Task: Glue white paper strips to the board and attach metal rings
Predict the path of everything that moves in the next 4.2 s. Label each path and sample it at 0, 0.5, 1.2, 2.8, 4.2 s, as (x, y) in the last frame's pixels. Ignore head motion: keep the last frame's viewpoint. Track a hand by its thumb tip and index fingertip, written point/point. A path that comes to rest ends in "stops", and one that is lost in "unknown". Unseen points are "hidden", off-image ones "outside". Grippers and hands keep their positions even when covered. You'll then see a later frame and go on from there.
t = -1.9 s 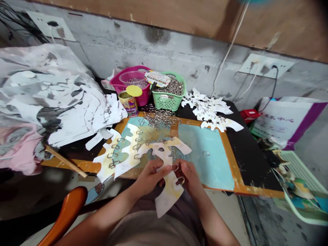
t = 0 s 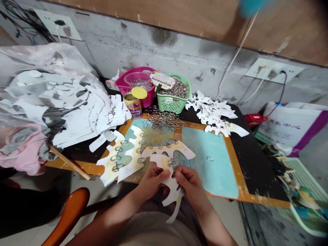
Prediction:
white notched paper strip with metal rings: (172, 183) (170, 177) (170, 174) (176, 181) (199, 178)
left hand: (168, 172)/(169, 177) (167, 159)/(164, 161) (165, 161)/(162, 163) unknown
right hand: (176, 173)/(177, 184) (174, 166)/(177, 161) (175, 165)/(173, 162) (175, 172)/(171, 172) (175, 181)/(171, 183)

